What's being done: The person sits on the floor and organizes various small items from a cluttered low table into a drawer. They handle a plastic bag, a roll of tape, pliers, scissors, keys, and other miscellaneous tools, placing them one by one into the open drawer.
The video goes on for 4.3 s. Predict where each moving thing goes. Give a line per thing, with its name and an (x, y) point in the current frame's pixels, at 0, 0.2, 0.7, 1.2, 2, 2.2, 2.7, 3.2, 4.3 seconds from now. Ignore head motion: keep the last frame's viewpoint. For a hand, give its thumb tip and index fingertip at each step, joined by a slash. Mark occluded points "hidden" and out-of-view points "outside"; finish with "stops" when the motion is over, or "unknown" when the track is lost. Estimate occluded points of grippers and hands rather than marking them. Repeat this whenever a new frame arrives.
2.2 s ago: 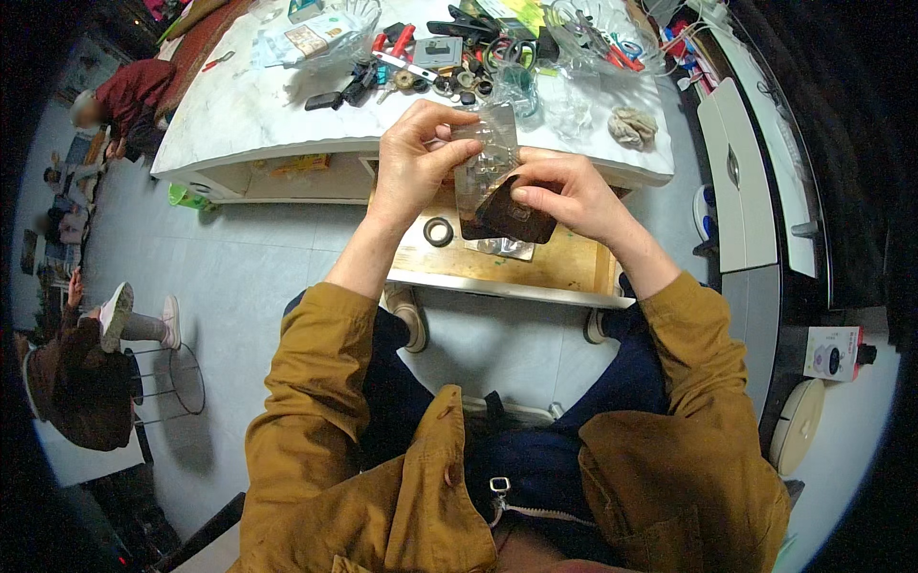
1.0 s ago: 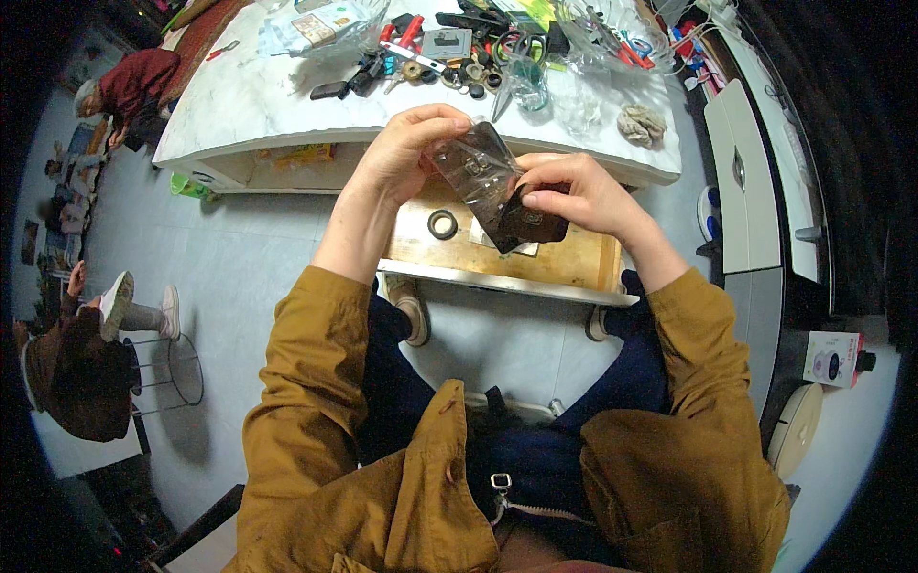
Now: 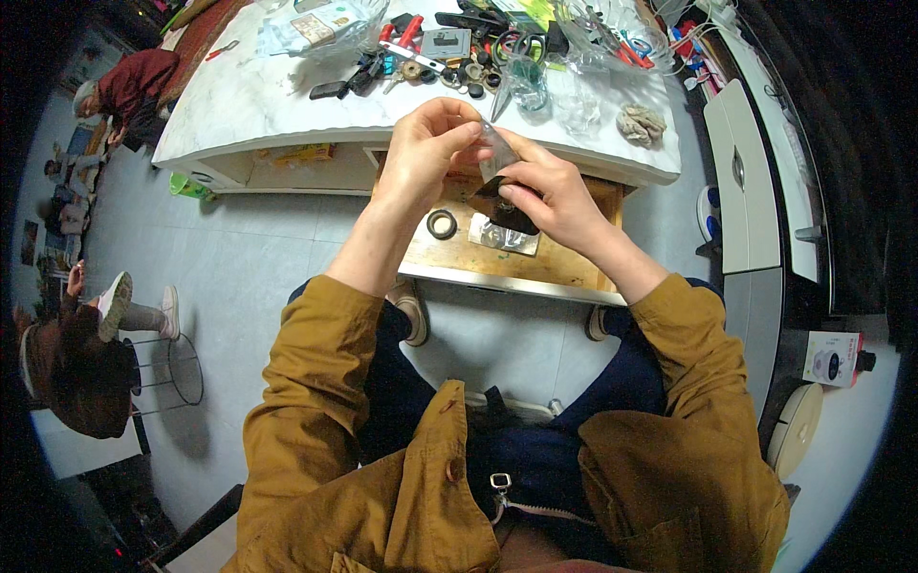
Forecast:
clear plastic bag with metal hooks: (495, 153) (496, 156) (487, 194) (489, 180) (491, 169) (487, 189) (490, 194) (475, 218) (487, 182)
brown square adhesive pad: (512, 205) (508, 207) (518, 210) (512, 214) (507, 217) (536, 204) (523, 207) (522, 222) (530, 219)
brown square adhesive pad: hidden hidden (547, 241) (542, 241) (534, 242) (561, 221) hidden hidden hidden
left hand: (478, 122)/(478, 117) (479, 128)/(486, 124) (484, 136)/(478, 129) (478, 136)/(479, 128) (488, 148)/(487, 138) (477, 143)/(481, 139) (493, 150)/(493, 142) (497, 177)/(500, 167) (475, 127)/(475, 126)
right hand: (506, 192)/(504, 181) (512, 194)/(510, 187) (520, 188)/(510, 192) (515, 190)/(511, 196) (514, 202)/(514, 195) (546, 182)/(540, 185) (534, 190)/(523, 183) (533, 208)/(524, 198) (539, 191)/(526, 189)

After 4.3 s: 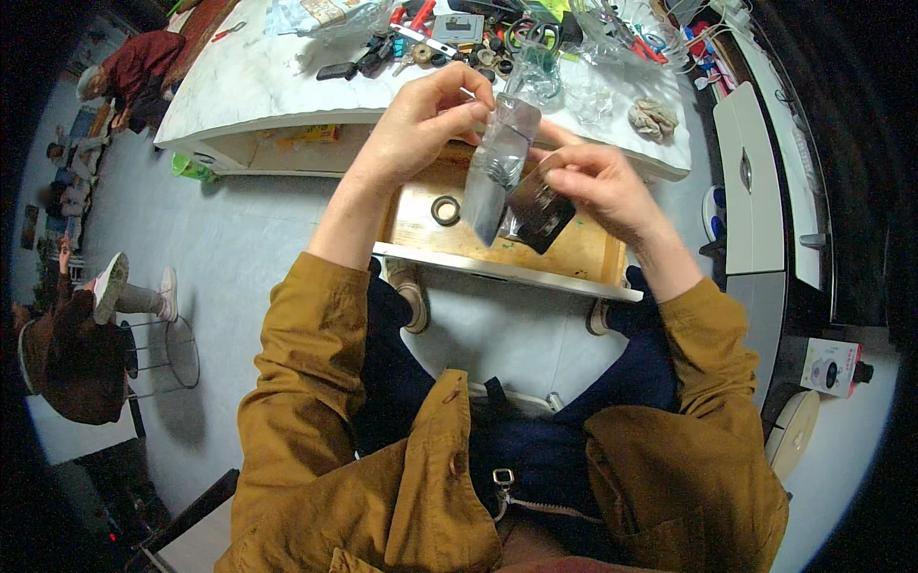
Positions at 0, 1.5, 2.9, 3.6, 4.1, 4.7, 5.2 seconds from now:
clear plastic bag with metal hooks: (498, 166) (539, 108) (515, 133) (496, 136) (507, 138) (520, 177) (513, 176)
brown square adhesive pad: (541, 206) (543, 180) (560, 163) (566, 166) (597, 104) (555, 111) (535, 152)
brown square adhesive pad: hidden hidden (565, 210) (576, 203) (589, 152) (510, 255) (510, 255)
left hand: (489, 110)/(488, 109) (527, 125)/(510, 131) (472, 83)/(477, 98) (460, 78)/(472, 94) (472, 85)/(481, 103) (509, 116)/(518, 129) (513, 114)/(517, 130)
right hand: (552, 178)/(538, 176) (551, 154)/(553, 149) (565, 141)/(555, 146) (571, 135)/(554, 130) (611, 86)/(595, 73) (579, 108)/(567, 91) (561, 146)/(549, 132)

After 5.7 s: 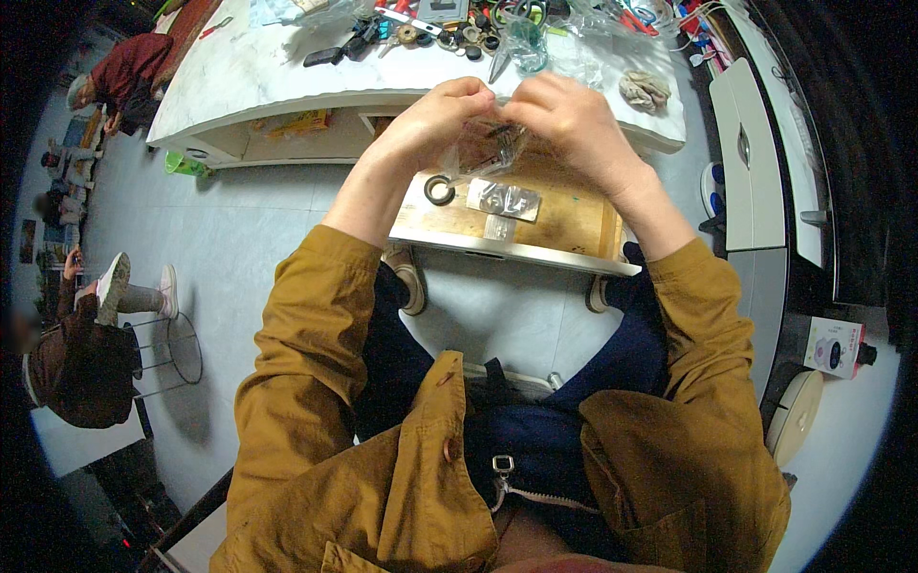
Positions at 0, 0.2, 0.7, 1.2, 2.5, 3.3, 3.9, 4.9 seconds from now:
clear plastic bag with metal hooks: (488, 146) (491, 135) (485, 141) (486, 138) (505, 105) (501, 120) (507, 140) (448, 98)
brown square adhesive pad: (502, 115) (515, 84) (521, 103) (508, 128) (558, 80) (555, 90) (532, 78) (413, 90)
left hand: (491, 93)/(498, 106) (477, 79)/(489, 96) (471, 76)/(473, 93) (472, 72)/(481, 90) (462, 71)/(473, 38) (463, 87)/(467, 84) (482, 102)/(488, 101) (382, 40)/(388, 35)
right hand: (531, 123)/(526, 118) (556, 89)/(544, 71) (553, 92)/(540, 81) (533, 106)/(520, 93) (577, 76)/(569, 79) (576, 82)/(574, 87) (553, 74)/(550, 71) (565, 121)/(564, 114)

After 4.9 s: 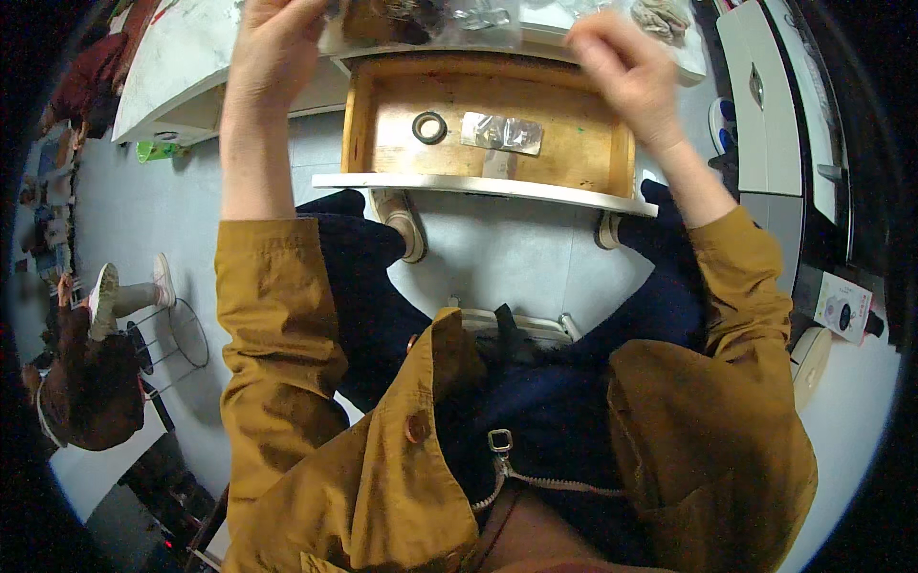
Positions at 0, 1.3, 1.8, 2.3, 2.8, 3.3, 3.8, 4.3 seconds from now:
clear plastic bag with metal hooks: (430, 21) outside outside (461, 23) (451, 23) (457, 24) outside (508, 13)
brown square adhesive pad: (384, 17) outside (389, 6) (436, 22) (428, 24) (425, 25) outside (477, 12)
brown square adhesive pad: (499, 165) hidden (501, 116) outside outside outside outside hidden
left hand: outside outside outside outside outside outside outside (476, 11)/outside
right hand: (577, 46)/(574, 39) (497, 174)/(496, 172) (518, 97)/(506, 81) outside outside outside outside outside

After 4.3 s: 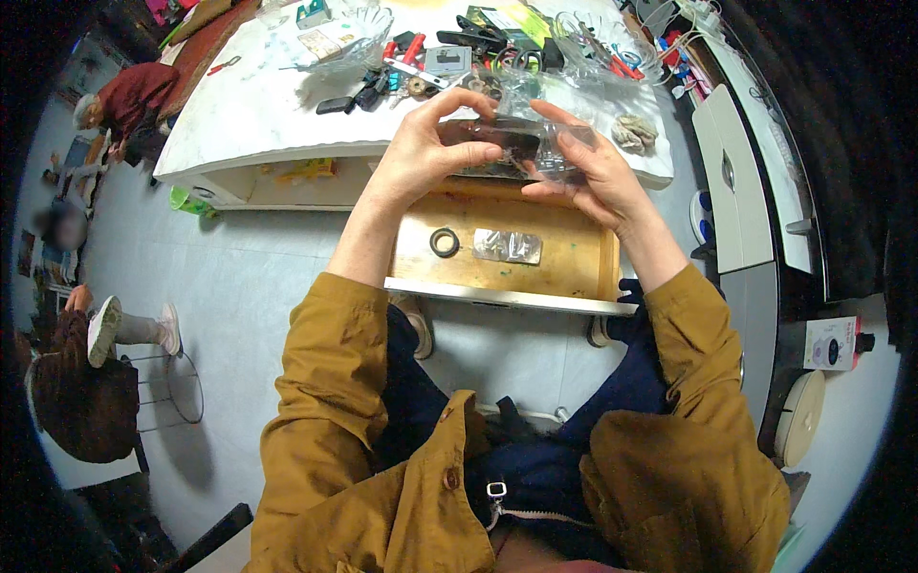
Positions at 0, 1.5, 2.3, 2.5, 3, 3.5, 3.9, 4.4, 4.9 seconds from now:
clear plastic bag with metal hooks: (519, 149) (527, 167) (539, 161) (532, 164) (531, 168) (531, 157) (530, 160) (532, 147) (514, 157)
brown square adhesive pad: (498, 148) (499, 166) (514, 158) (513, 165) (517, 170) (508, 157) (505, 161) (505, 148) (496, 152)
left hand: (498, 148)/(492, 112) (504, 145)/(498, 93) (508, 143)/(488, 83) (505, 148)/(502, 119) (506, 148)/(513, 127) (486, 126)/(485, 118) (480, 134)/(477, 130) (438, 107)/(459, 106) (488, 145)/(483, 126)
right hand: (564, 132)/(538, 108) (596, 111)/(576, 109) (596, 112)/(570, 111) (587, 118)/(564, 112) (575, 132)/(556, 126) (576, 133)/(559, 122) (585, 151)/(560, 138) (605, 159)/(584, 169) (591, 151)/(561, 119)

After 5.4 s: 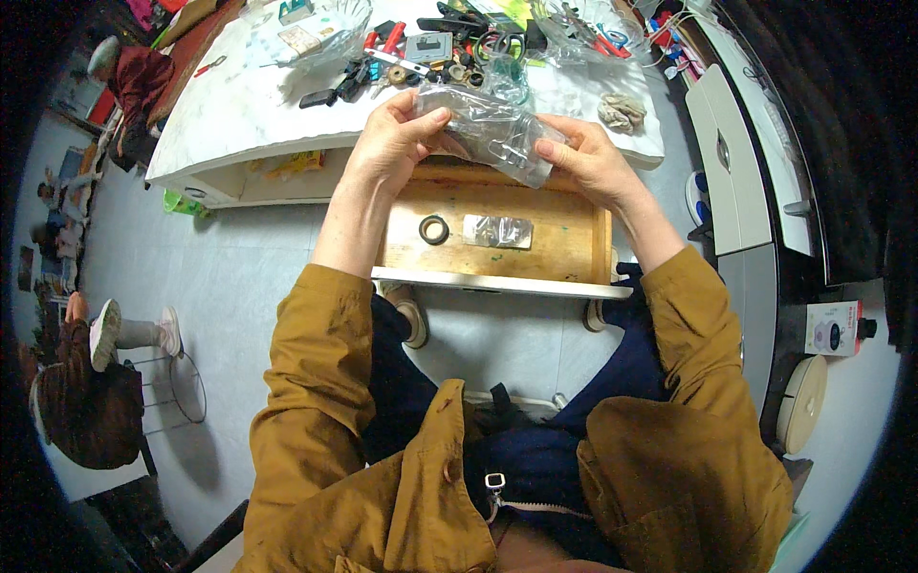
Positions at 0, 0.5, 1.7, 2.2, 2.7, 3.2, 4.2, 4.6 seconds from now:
clear plastic bag with metal hooks: (488, 133) (491, 134) (500, 162) (512, 161) (559, 235) stops
small bag with green contents: (505, 79) (505, 79) (505, 79) (505, 79) (505, 79) (500, 72) (453, 259) (453, 259)
crumpled clear plastic wrapper: (561, 100) (561, 100) (561, 100) (561, 100) (561, 100) (554, 100) (543, 99) (428, 123)
left hand: (455, 115)/(454, 99) (465, 115)/(456, 108) (479, 106)/(476, 129) (464, 102)/(472, 125) (401, 93)/(402, 95) (430, 107)/(431, 109) (414, 112)/(416, 109) (470, 134)/(466, 107)
right hand: (533, 147)/(516, 121) (533, 145)/(524, 119) (503, 144)/(507, 142) (535, 143)/(536, 154) (553, 177)/(566, 174) (513, 58)/(508, 44) (547, 122)/(543, 112) (484, 124)/(480, 112)

